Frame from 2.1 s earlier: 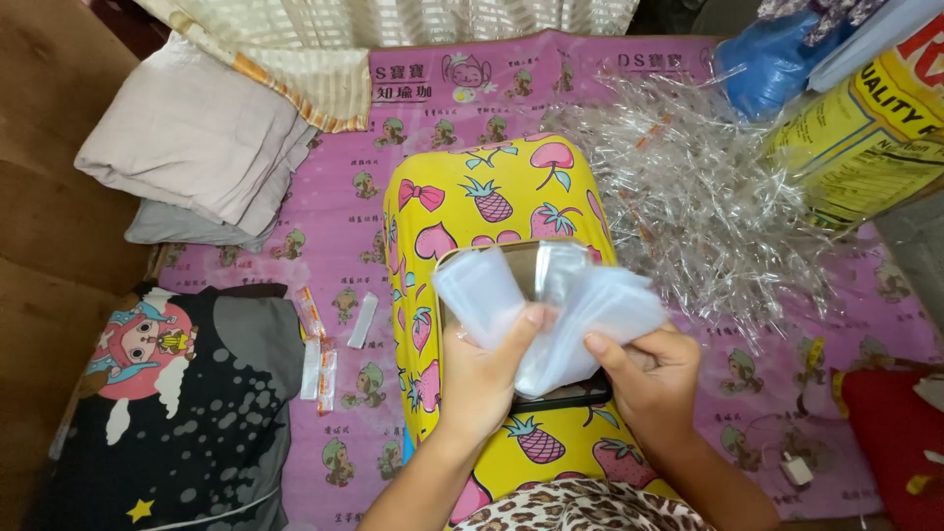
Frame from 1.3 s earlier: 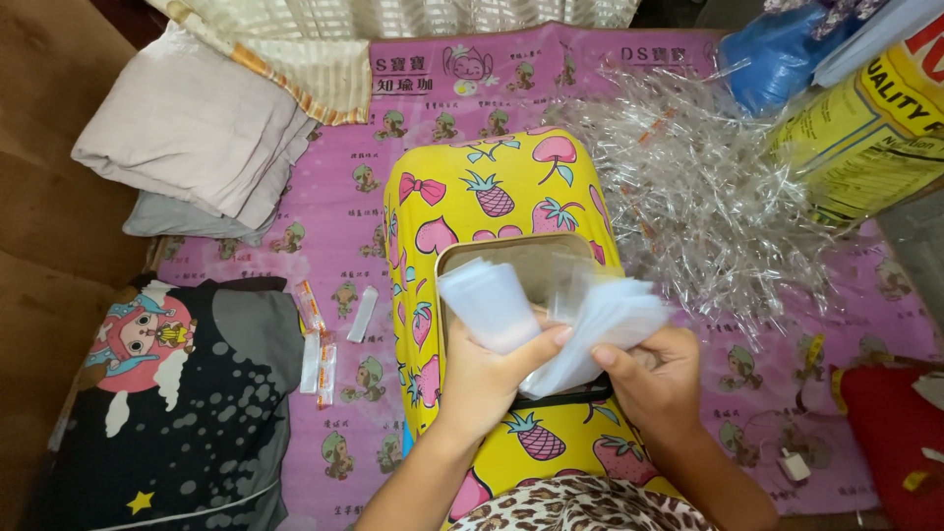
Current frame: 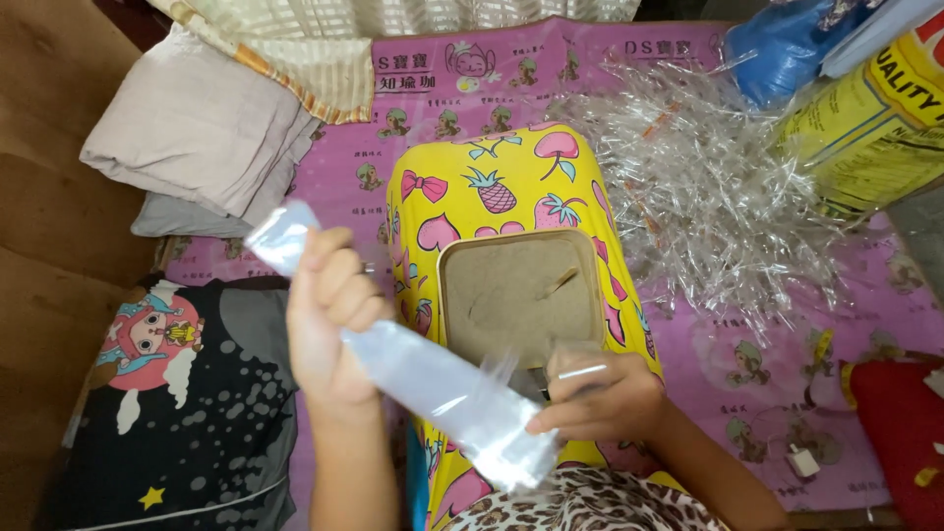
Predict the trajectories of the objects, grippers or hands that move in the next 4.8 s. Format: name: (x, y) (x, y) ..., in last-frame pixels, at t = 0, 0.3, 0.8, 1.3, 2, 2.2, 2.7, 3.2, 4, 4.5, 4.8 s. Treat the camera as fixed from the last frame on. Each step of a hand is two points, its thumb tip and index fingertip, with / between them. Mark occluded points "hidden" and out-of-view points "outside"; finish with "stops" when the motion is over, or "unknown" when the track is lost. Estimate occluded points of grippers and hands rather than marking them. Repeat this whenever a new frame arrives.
stack of clear plastic sleeves: (398, 358) (305, 333) (371, 356) (417, 374) (339, 359) (369, 382) (393, 405) (431, 354) (418, 360) (316, 357) (308, 356)
left hand: (308, 238)/(310, 270) (247, 252)/(253, 292) (425, 357)/(431, 321) (480, 379)/(483, 340) (365, 321)/(382, 323) (428, 374)/(435, 372) (469, 391)/(473, 397) (418, 321)/(448, 362) (430, 346)/(454, 379) (267, 326)/(323, 354) (251, 330)/(311, 354)
right hand: (541, 427)/(531, 420) (530, 396)/(533, 391) (494, 343)/(496, 343) (491, 363)/(486, 361) (451, 447)/(447, 444) (455, 420)/(454, 374) (466, 405)/(460, 373) (495, 500)/(491, 511) (457, 369)/(446, 312) (450, 401)/(466, 412) (444, 399)/(477, 416)

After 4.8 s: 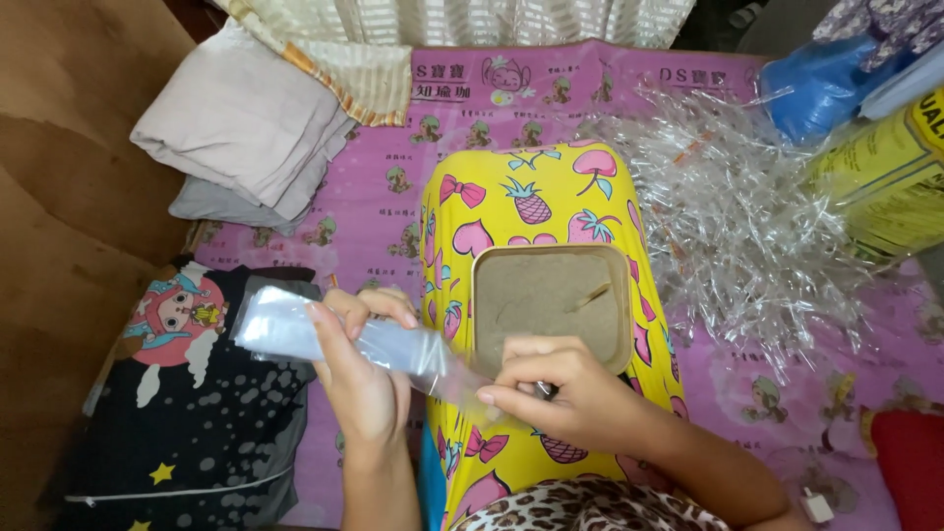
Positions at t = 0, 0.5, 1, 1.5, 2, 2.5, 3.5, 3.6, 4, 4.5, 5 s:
stack of clear plastic sleeves: (358, 339) (309, 347) (451, 365) (357, 344) (291, 360) (268, 347) (432, 341) (456, 356) (459, 359) (466, 370) (470, 378)
left hand: (310, 308)/(360, 337) (283, 296)/(297, 342) (487, 345)/(477, 349) (380, 302)/(382, 285) (304, 304)/(313, 290) (246, 292)/(265, 286) (457, 345)/(474, 327) (483, 362)/(493, 338) (499, 374)/(496, 355) (535, 367)/(510, 386) (524, 385)/(525, 390)
right hand: (482, 394)/(512, 414) (499, 346)/(472, 322) (473, 411)/(453, 330) (473, 406)/(464, 359) (480, 398)/(504, 404) (470, 438)/(481, 447) (486, 380)/(477, 383) (496, 367)/(487, 366) (507, 344)/(499, 333) (507, 301)/(492, 321) (490, 318)/(477, 302)

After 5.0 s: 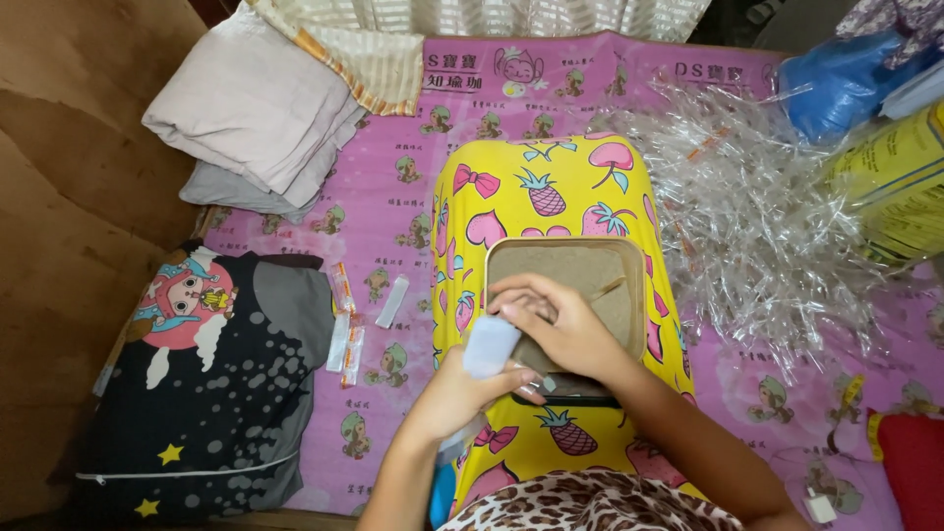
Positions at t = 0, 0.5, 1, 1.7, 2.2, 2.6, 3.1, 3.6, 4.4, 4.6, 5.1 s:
stack of clear plastic sleeves: (481, 369) (499, 399) (484, 381) (411, 357) (407, 360) (410, 361) (334, 378) (400, 374) (459, 340) (469, 337) (445, 344)
left hand: (535, 377)/(536, 382) (538, 409)/(518, 426) (535, 379)/(533, 368) (380, 295)/(400, 286) (370, 292)/(378, 288) (360, 293)/(369, 313) (347, 334)/(371, 336) (451, 366)/(448, 365) (518, 345)/(508, 333) (524, 349)/(510, 340) (510, 340)/(507, 336)
right hand: (503, 309)/(490, 293) (515, 415)/(479, 295) (514, 360)/(508, 296) (440, 409)/(447, 428) (444, 400)/(467, 417) (446, 405)/(460, 417) (430, 397)/(401, 361) (455, 353)/(438, 338) (511, 332)/(511, 304) (519, 331)/(517, 304) (622, 300)/(610, 273)

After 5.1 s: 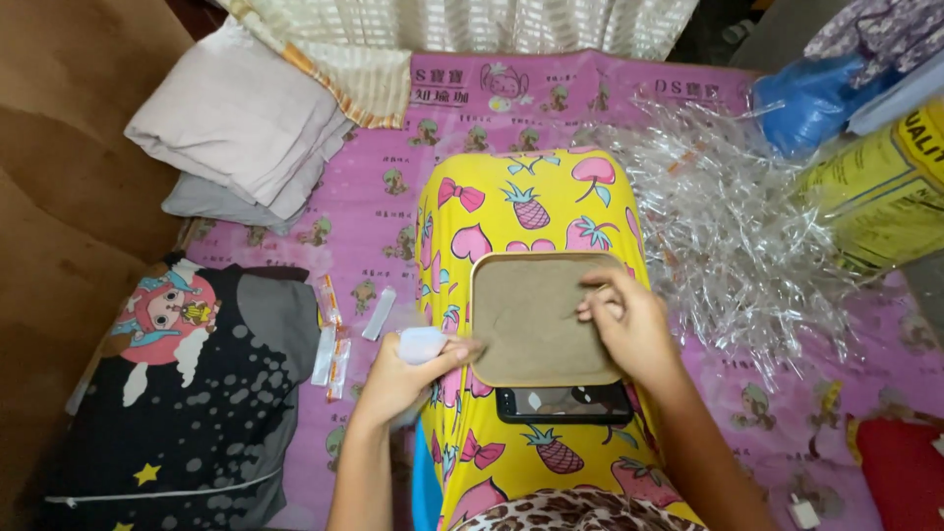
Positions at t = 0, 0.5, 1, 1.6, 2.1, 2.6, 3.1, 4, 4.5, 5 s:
stack of clear plastic sleeves: (417, 358) (410, 347) (420, 331) (447, 316) (451, 318) (408, 331) (443, 357) (446, 343) (444, 338) (453, 350)
small wooden scoop stick: (593, 305) (543, 286) (528, 278) (536, 270) (533, 280) (507, 340) hidden hidden hidden hidden
left hand: (483, 351)/(480, 347) (466, 343)/(461, 332) (481, 321)/(472, 315) (502, 312)/(485, 300) (500, 311)/(488, 310) (458, 315)/(453, 315) (496, 379)/(504, 360) (486, 338)/(494, 340) (496, 345)/(480, 341) (487, 341)/(500, 342)
right hand: (594, 304)/(580, 278) (567, 267)/(559, 253) (552, 264)/(542, 254) (574, 241)/(562, 228) (565, 256)/(552, 250) (493, 354)/(489, 324) (481, 320)/(457, 311) (483, 348)/(488, 330) (496, 333)/(502, 334) (650, 221)/(648, 210)

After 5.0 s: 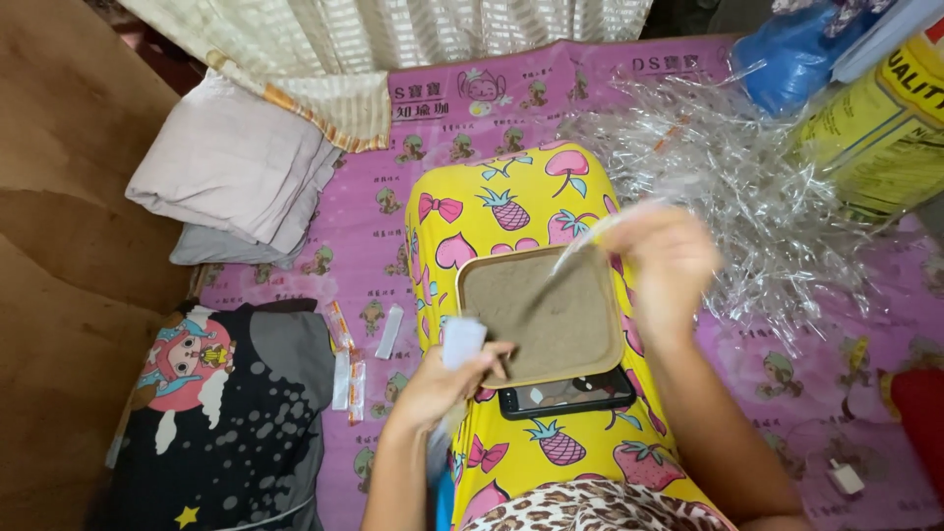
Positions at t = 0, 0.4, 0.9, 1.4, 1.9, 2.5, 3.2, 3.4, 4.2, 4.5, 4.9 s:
stack of clear plastic sleeves: (457, 366) (454, 365) (431, 358) (420, 362) (412, 358) (420, 358) (423, 356) (424, 356) (414, 357) (404, 353) (405, 358)
small wooden scoop stick: hidden hidden hidden hidden (508, 300) (560, 308) (582, 317) (603, 278) (562, 270) (555, 269) (516, 291)
left hand: (490, 354)/(504, 354) (498, 348)/(503, 367) (461, 328)/(476, 341) (471, 350)/(477, 351) (454, 348)/(460, 340) (460, 345)/(471, 339) (467, 341)/(474, 340) (465, 343)/(471, 340) (462, 345)/(460, 339) (459, 339)/(451, 333) (454, 339)/(453, 336)
right hand: (638, 219)/(633, 208) (481, 350)/(485, 327) (492, 362)/(491, 349) (515, 359)/(499, 349) (507, 290)/(498, 284) (564, 302)/(557, 296) (585, 308)/(575, 305) (609, 268)/(602, 264) (569, 260)/(561, 257) (565, 270)/(550, 264) (532, 284)/(521, 281)

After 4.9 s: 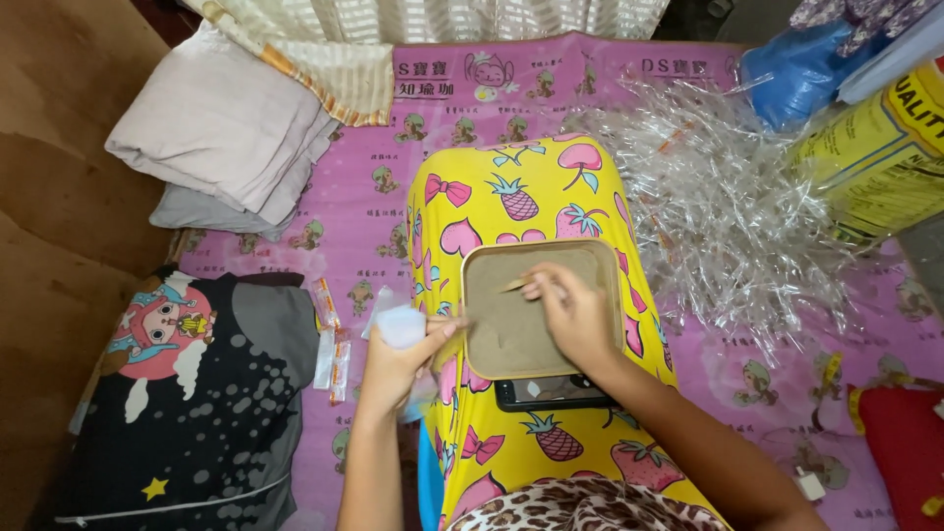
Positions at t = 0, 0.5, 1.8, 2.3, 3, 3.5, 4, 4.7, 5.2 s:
stack of clear plastic sleeves: (406, 342) (425, 325) (398, 328) (454, 363) (445, 342) (454, 339) (458, 340) (464, 346) (434, 336)
small wooden scoop stick: (524, 283) (536, 276) (518, 352) (524, 352) (524, 352) (524, 352) (524, 352) hidden hidden
left hand: (458, 327)/(456, 323) (480, 320)/(466, 311) (440, 309)/(440, 301) (505, 385)/(502, 378) (490, 340)/(492, 346) (496, 341)/(486, 352) (513, 351)/(498, 319) (501, 337)/(505, 354) (461, 299)/(477, 321)
right hand: (540, 278)/(529, 273) (572, 262)/(560, 255) (522, 360)/(508, 356) (501, 293)/(481, 292) (515, 279)/(501, 265) (489, 333)/(497, 328) (564, 257)/(557, 254) (490, 334)/(497, 304) (502, 341)/(498, 329)

